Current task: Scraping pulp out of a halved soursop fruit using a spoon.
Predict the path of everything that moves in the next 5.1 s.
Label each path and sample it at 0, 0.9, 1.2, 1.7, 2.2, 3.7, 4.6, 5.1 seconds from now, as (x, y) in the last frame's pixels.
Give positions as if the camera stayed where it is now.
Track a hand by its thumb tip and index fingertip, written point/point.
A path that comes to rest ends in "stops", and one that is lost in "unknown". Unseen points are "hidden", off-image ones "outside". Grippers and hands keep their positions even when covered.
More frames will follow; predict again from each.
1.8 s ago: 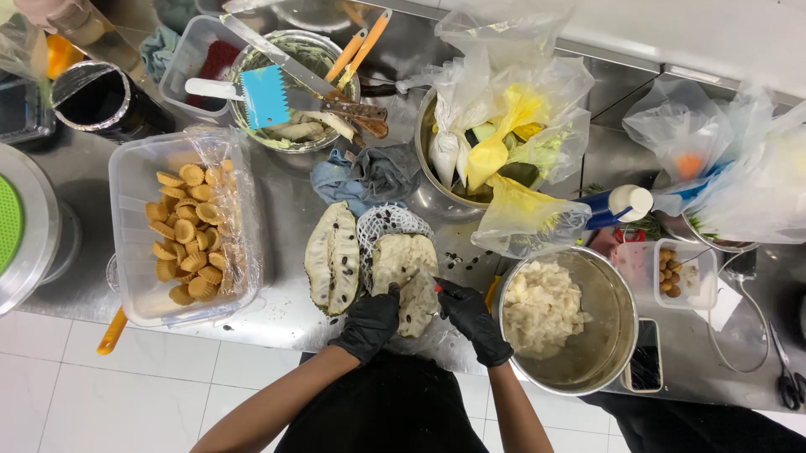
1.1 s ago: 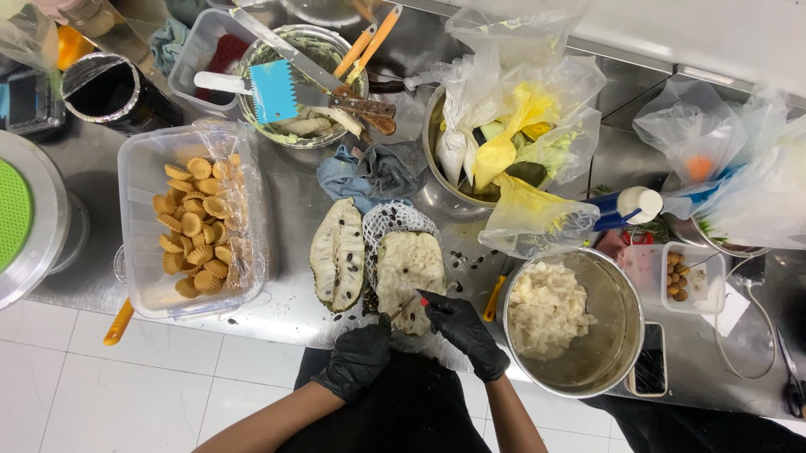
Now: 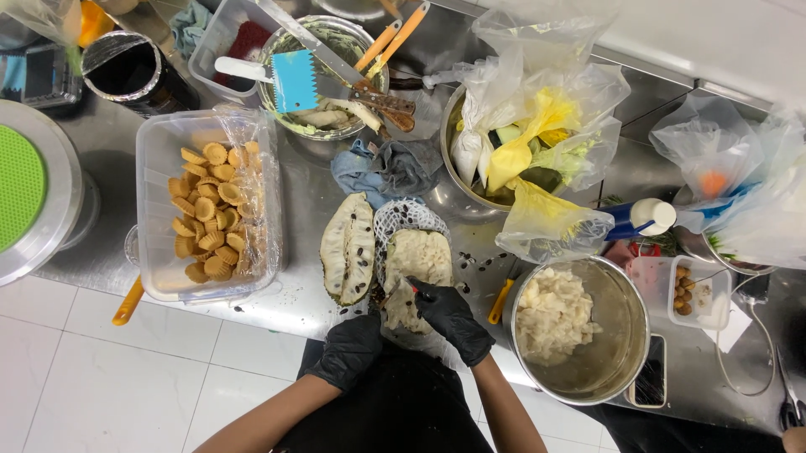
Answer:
red-handled metal spoon: (411, 288) (426, 325) (424, 335) (424, 339) (425, 339) (444, 334) stops
small knife with a brown handle: (383, 303) (383, 324) (375, 320) (365, 322) (365, 323) (399, 327) stops
left hand: (374, 332)/(374, 327) (372, 350)/(371, 343) (367, 349)/(365, 343) (351, 340)/(350, 332) (352, 339)/(351, 336) (393, 345)/(389, 344) (388, 348)/(383, 348) (387, 348)/(385, 344)
right hand: (417, 299)/(408, 280) (436, 334)/(428, 321) (432, 348)/(424, 331) (432, 355)/(428, 336) (427, 357)/(424, 330) (448, 346)/(446, 329) (443, 349)/(440, 330) (456, 353)/(449, 339)

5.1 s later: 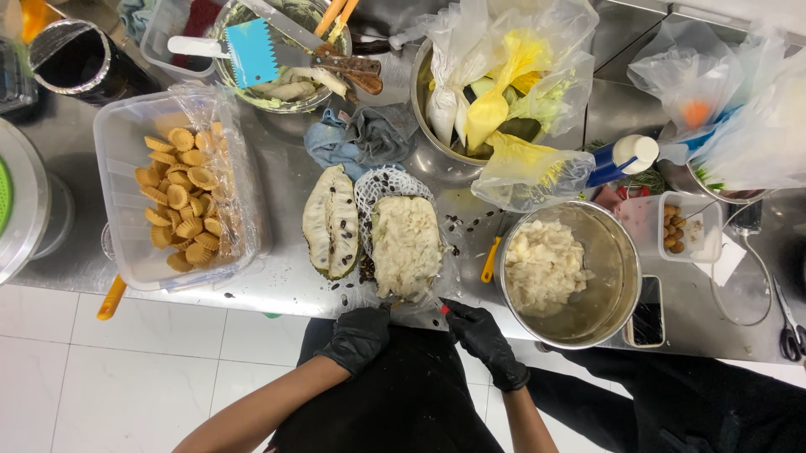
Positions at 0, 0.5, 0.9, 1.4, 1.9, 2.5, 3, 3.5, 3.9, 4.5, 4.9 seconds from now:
red-handled metal spoon: (440, 307) (437, 304) (442, 311) (438, 309) (430, 314) (434, 305) (433, 306) (420, 300) (423, 305) (439, 286) (427, 291)
right hand: (451, 318)/(443, 306) (443, 315)/(440, 300) (449, 327)/(445, 308) (442, 321)/(441, 304) (434, 327)/(431, 306) (438, 317)/(436, 300) (440, 316)/(434, 303) (426, 309)/(420, 295) (427, 315)/(423, 302) (442, 296)/(439, 282) (431, 300)/(425, 289)

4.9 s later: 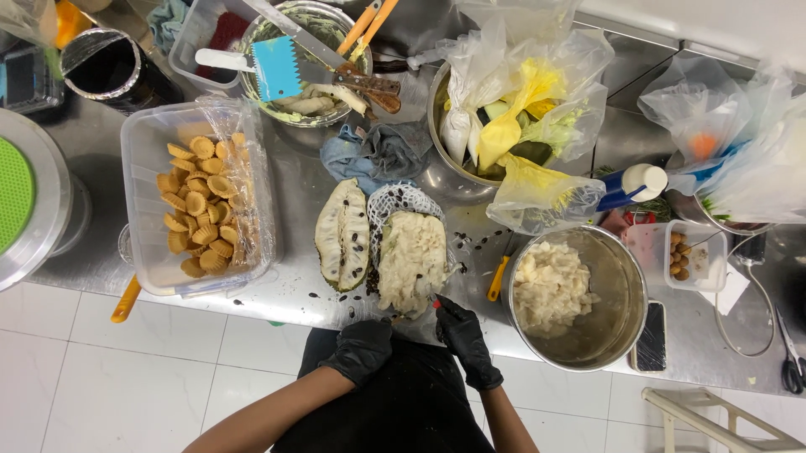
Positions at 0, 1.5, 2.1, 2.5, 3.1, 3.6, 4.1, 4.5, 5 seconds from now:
red-handled metal spoon: (435, 302) (449, 290) (444, 289) (439, 294) (437, 288) (436, 292) stops
small knife with a brown handle: (394, 316) (402, 282) (408, 286) (406, 289) (407, 288) (406, 290) stops
left hand: (389, 332)/(384, 333) (389, 303)/(390, 287) (393, 310)/(394, 296) (392, 311)/(392, 294) (392, 313)/(393, 295) (391, 316)/(390, 294) (387, 317)/(389, 294) (387, 317)/(388, 296) (389, 317)/(389, 301)
right hand: (439, 311)/(433, 299) (455, 303)/(454, 287) (449, 295)/(442, 286) (455, 308)/(444, 297) (445, 297)/(440, 287) (444, 301)/(442, 289) (446, 305)/(443, 291) stops

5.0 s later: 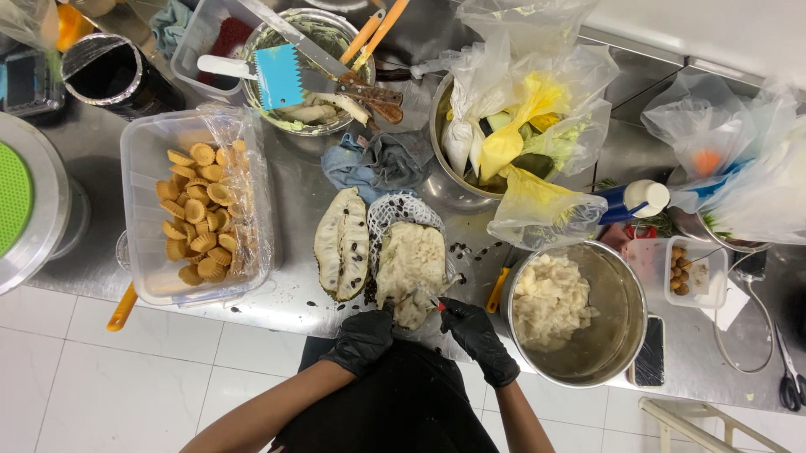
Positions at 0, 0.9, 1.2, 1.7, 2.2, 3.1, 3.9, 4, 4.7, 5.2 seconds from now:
red-handled metal spoon: (436, 302) (423, 304) (451, 279) (447, 286) (442, 285) (440, 288) (454, 295) (451, 304) (446, 309) (419, 322)
small knife with a brown handle: (401, 299) (400, 312) (412, 284) (408, 276) (407, 281) (407, 283) (409, 291) (413, 295) (409, 304) (397, 324)
left hand: (387, 324)/(388, 308) (384, 351)/(378, 345) (395, 314)/(395, 304) (389, 306)/(392, 285) (391, 309)/(390, 289) (388, 315)/(389, 289) (389, 324)/(394, 298) (392, 327)/(394, 304) (392, 329)/(394, 315) (383, 345)/(378, 342)
right hand: (445, 316)/(439, 300) (429, 316)/(425, 302) (454, 294)/(458, 268) (446, 301)/(448, 284) (446, 295)/(444, 283) (447, 305)/(442, 285) (456, 312)/(453, 294) (456, 320)/(454, 305) (455, 327)/(450, 305) (427, 333)/(420, 317)

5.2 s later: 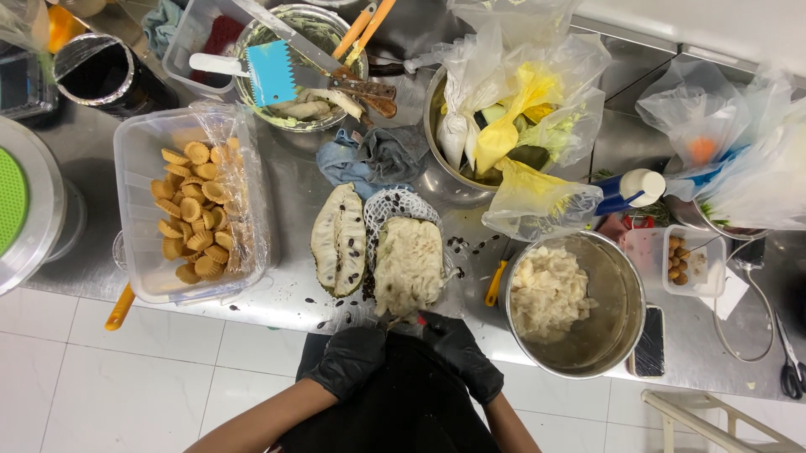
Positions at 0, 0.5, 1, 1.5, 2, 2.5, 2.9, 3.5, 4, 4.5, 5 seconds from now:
red-handled metal spoon: (418, 320) (444, 309) (441, 303) (428, 301) (437, 304) (436, 303) (429, 303) (435, 306) stops
left hand: (382, 343)/(378, 341) (385, 328)/(387, 316) (385, 331)/(386, 316) (386, 332)/(384, 325) stops
right hand: (426, 330)/(419, 315) (448, 324)/(447, 306) (446, 315)/(445, 299) (434, 312)/(430, 297) (448, 321)/(439, 302) (446, 317)/(439, 298) (437, 313)/(434, 299) (446, 319)/(437, 301) stops

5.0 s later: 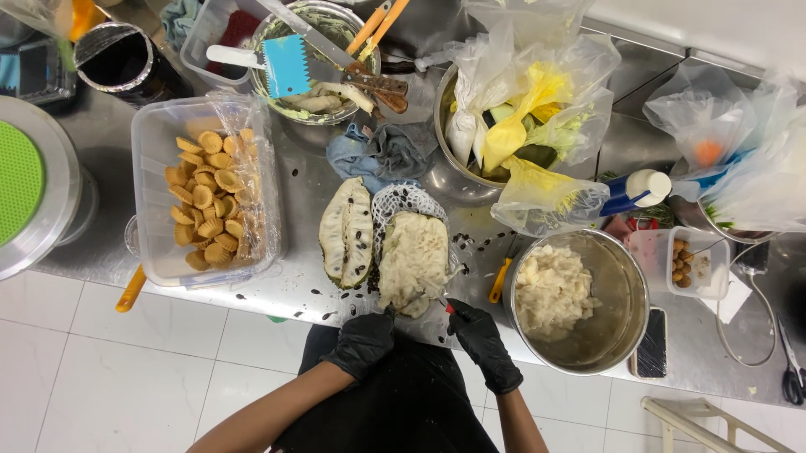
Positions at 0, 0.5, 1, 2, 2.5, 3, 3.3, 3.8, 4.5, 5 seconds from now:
red-handled metal spoon: (445, 305) (443, 307) (431, 309) (434, 308) (438, 309) (404, 327) (456, 309) (450, 307) stops
small knife with a brown handle: (401, 305) (402, 306) (402, 306) (400, 306) (398, 309) (376, 330) (396, 311) (407, 310) stops
left hand: (390, 328)/(387, 323) (389, 330)/(384, 329) (390, 329)/(387, 327) (387, 331)/(383, 330) (384, 333)/(381, 332) (364, 353)/(361, 354) (388, 338)/(383, 336) (396, 328)/(393, 329) stops
right hand: (452, 318)/(448, 301) (450, 320)/(444, 306) (441, 322)/(433, 306) (446, 322)/(437, 309) (448, 324)/(442, 309) (413, 337)/(407, 324) (462, 322)/(458, 306) (455, 321)/(451, 305) (450, 323)/(446, 307) (456, 319)/(455, 303)

